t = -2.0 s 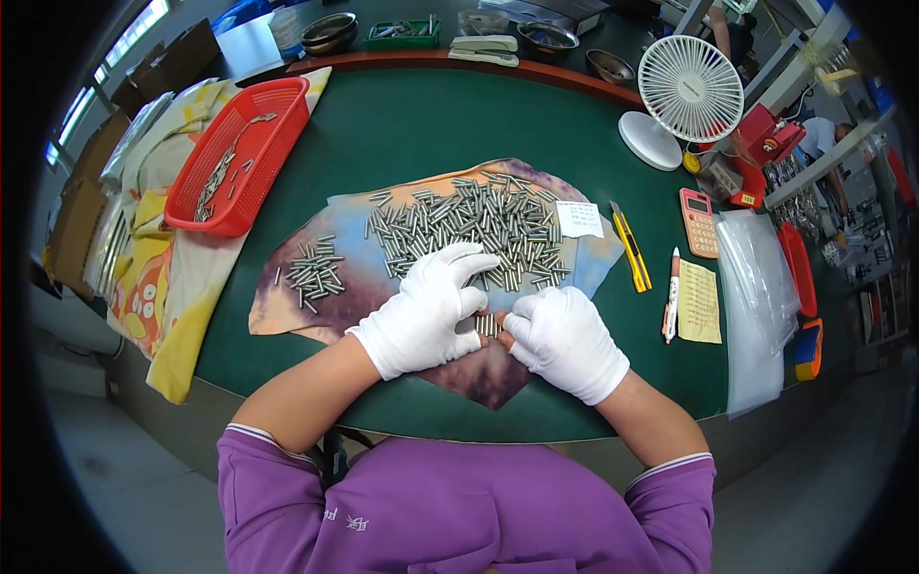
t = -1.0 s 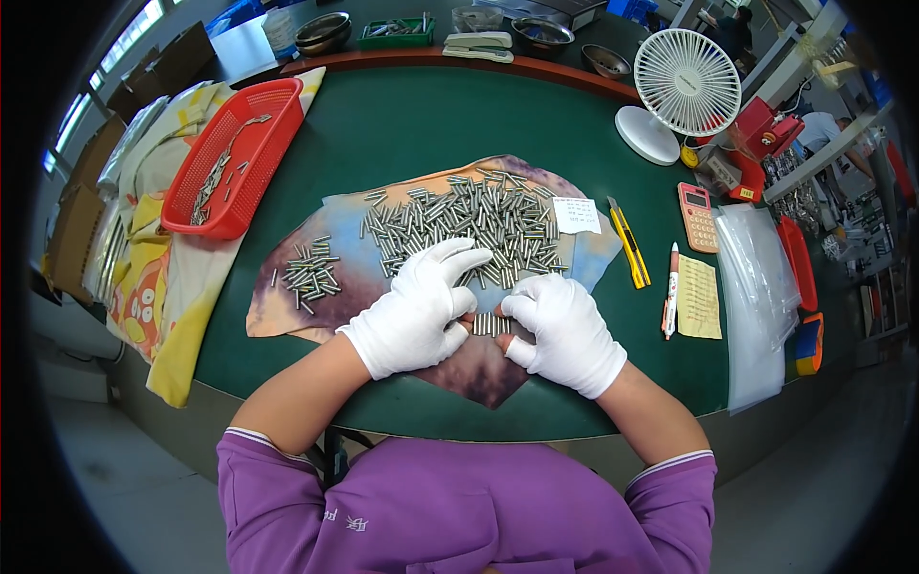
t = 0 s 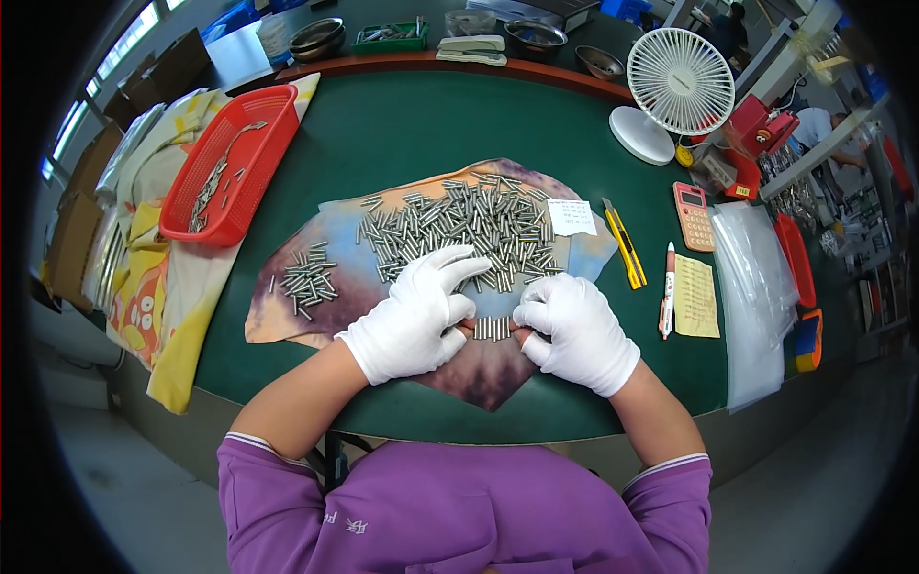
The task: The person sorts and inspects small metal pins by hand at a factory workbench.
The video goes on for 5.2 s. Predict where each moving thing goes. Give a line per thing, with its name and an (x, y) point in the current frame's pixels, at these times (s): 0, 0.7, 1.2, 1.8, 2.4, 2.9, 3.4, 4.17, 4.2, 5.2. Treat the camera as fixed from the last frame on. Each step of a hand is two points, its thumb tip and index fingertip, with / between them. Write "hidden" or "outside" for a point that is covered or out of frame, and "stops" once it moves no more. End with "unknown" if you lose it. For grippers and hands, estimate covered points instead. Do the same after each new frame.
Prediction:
bunch of small metal pins: (491, 329) (490, 328) (478, 326) (484, 326) (493, 340) (491, 341) (488, 341) (519, 319) (522, 316) (505, 341)
left hand: (456, 330)/(461, 319) (456, 321)/(464, 308) (448, 316)/(450, 308) (467, 334)/(467, 314) (474, 344)/(476, 332) (473, 346)/(470, 328) (474, 346)/(470, 323) (468, 321)/(474, 302) (471, 321)/(474, 302) (500, 366)/(506, 342)
right hand: (526, 329)/(527, 323) (525, 338)/(529, 337) (485, 347)/(489, 312) (495, 339)/(506, 319) (490, 352)/(502, 334) (489, 353)/(498, 336) (488, 356)/(493, 336) (517, 332)/(515, 318) (518, 329)/(516, 315) (509, 341)/(511, 326)

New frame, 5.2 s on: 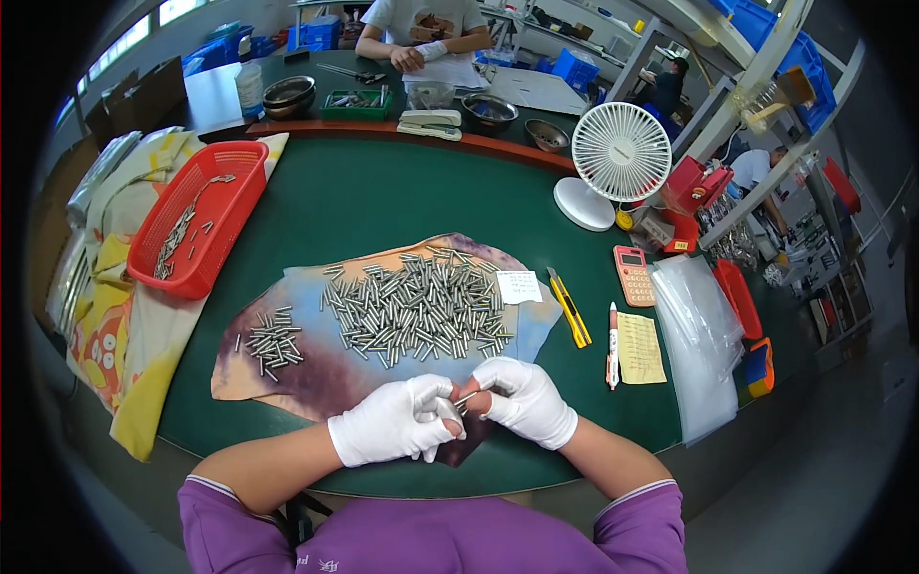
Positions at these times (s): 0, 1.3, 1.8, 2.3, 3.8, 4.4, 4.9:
bunch of small metal pins: (462, 402) (443, 407) (441, 406) (442, 406) (450, 405) (447, 406) (439, 390)
left hand: (459, 425)/(462, 404) (439, 405)/(454, 412) (442, 404)/(464, 399) (442, 405)/(464, 395) (446, 403)/(466, 398) (443, 406)/(463, 399) (442, 389)/(456, 388)
right hand: (467, 401)/(467, 388) (448, 418)/(441, 388) (445, 413)/(436, 387) (444, 416)/(435, 386) (449, 413)/(444, 384) (449, 414)/(442, 390) (450, 404)/(453, 381)

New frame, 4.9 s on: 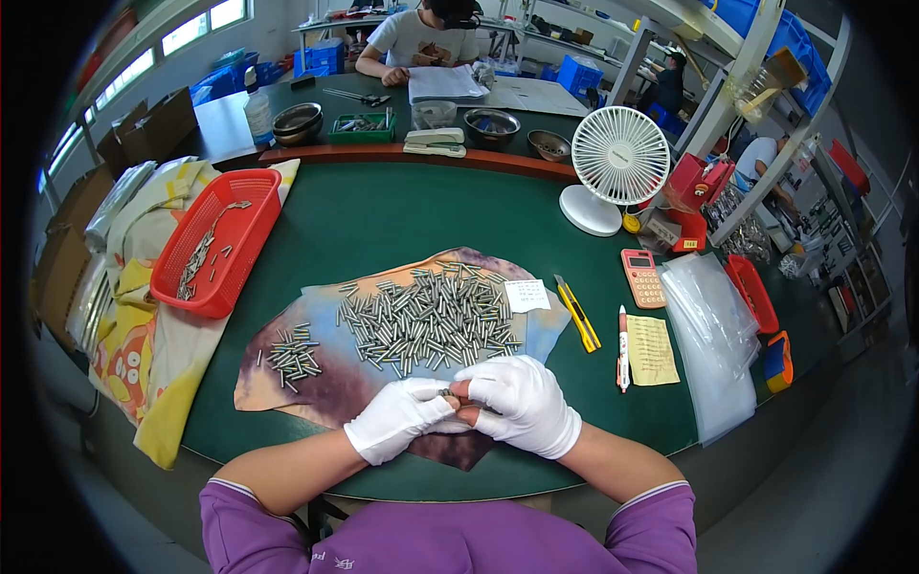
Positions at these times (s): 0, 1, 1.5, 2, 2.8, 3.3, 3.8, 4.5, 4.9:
bunch of small metal pins: (451, 397) (453, 395) (454, 387) (312, 348) hidden hidden hidden hidden hidden
left hand: (454, 397)/(469, 396) (456, 401)/(468, 390) (454, 393)/(464, 382) (311, 341)/(310, 334) (343, 377)/(340, 358) (443, 412)/(437, 381) (439, 412)/(439, 399) (437, 414)/(457, 377) (425, 415)/(422, 392)
right hand: (461, 410)/(462, 388) (476, 397)/(483, 382) (485, 376)/(485, 364) (486, 360)/(486, 350) (483, 362)/(480, 353) (496, 351)/(493, 344) (500, 370)/(504, 356) (478, 403)/(476, 395) (468, 401)/(473, 390)

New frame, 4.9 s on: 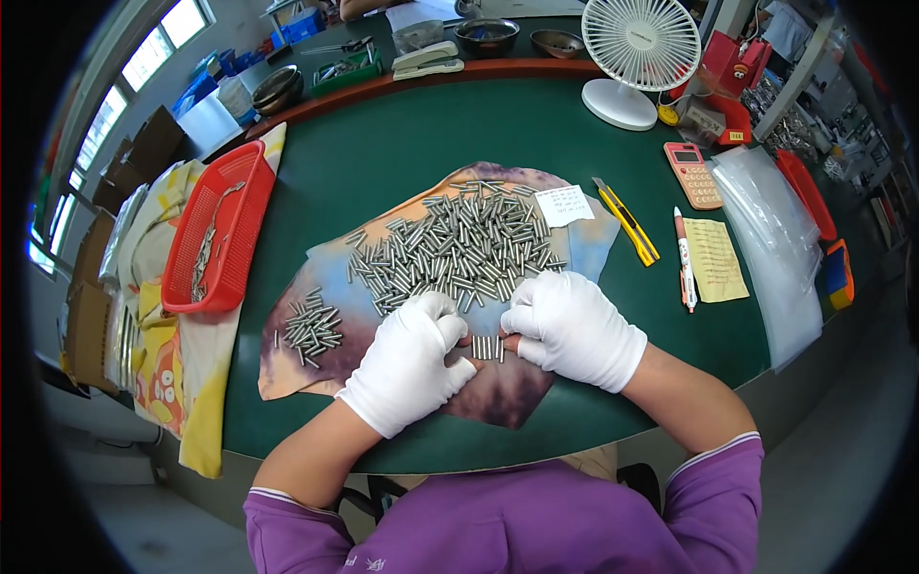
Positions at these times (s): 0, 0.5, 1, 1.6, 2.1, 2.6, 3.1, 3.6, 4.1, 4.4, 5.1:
bunch of small metal pins: (487, 347) (486, 347) (497, 353) (483, 352) (484, 348) (485, 352) (499, 350) (504, 348) (492, 347) (494, 350) (495, 365)
left hand: (465, 366)/(457, 340) (468, 368)/(463, 329) (484, 378)/(489, 349) (474, 367)/(475, 347) (477, 373)/(465, 339) (473, 370)/(453, 352) (478, 376)/(473, 351) (467, 353)/(470, 337) (468, 361)/(471, 335) (481, 368)/(475, 342) (483, 373)/(477, 353)
right hand: (512, 342)/(516, 328) (525, 342)/(521, 325) (545, 353)/(538, 339) (534, 370)/(515, 358) (529, 365)/(521, 351) (530, 363)/(528, 353) (542, 357)/(542, 349) (548, 362)/(543, 354) (514, 364)/(512, 333) (511, 363)/(508, 333) (504, 374)/(510, 350)

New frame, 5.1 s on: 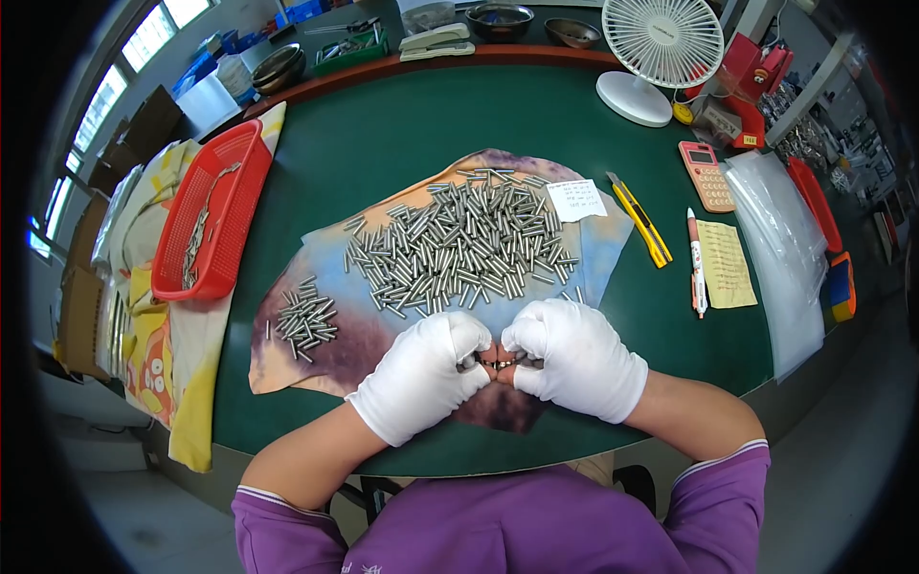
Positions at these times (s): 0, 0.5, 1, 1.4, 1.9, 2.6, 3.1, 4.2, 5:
bunch of small metal pins: (498, 364) (500, 366) (500, 367) (492, 372) (536, 310) (522, 340) (524, 346) (512, 364) (334, 286)
left hand: (485, 372)/(480, 351) (490, 377)/(499, 311) (489, 376)/(500, 309) (486, 376)/(502, 307) (481, 345)/(492, 301) (521, 362)/(506, 346) (504, 338)/(512, 334) (523, 372)/(552, 361) (335, 292)/(343, 277)
right hand: (507, 374)/(514, 350) (505, 379)/(514, 356) (499, 382)/(499, 360) (502, 380)/(497, 370) (533, 329)/(530, 310) (527, 332)/(513, 336) (525, 339)/(514, 342) (506, 383)/(482, 333) (527, 306)/(513, 262)

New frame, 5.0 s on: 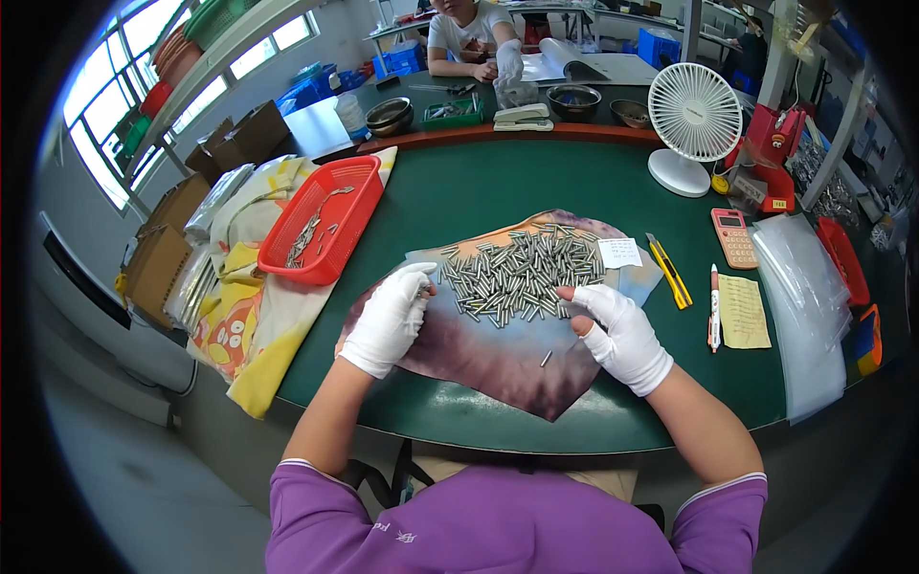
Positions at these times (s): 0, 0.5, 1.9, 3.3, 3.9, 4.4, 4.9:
bunch of small metal pins: (424, 293) (401, 319) hidden hidden hidden hidden hidden
left hand: (423, 298)/(432, 287) (397, 328)/(404, 312) (544, 330)/(545, 304) (571, 336)/(571, 305) (566, 333)/(564, 314) (535, 322)/(543, 292) (527, 322)/(533, 299)
right hand: (568, 322)/(563, 292) (561, 331)/(553, 303) (565, 290)/(540, 254) (551, 84)/(550, 80) (543, 56)/(540, 47) (611, 226)/(604, 214) (551, 336)/(566, 306)

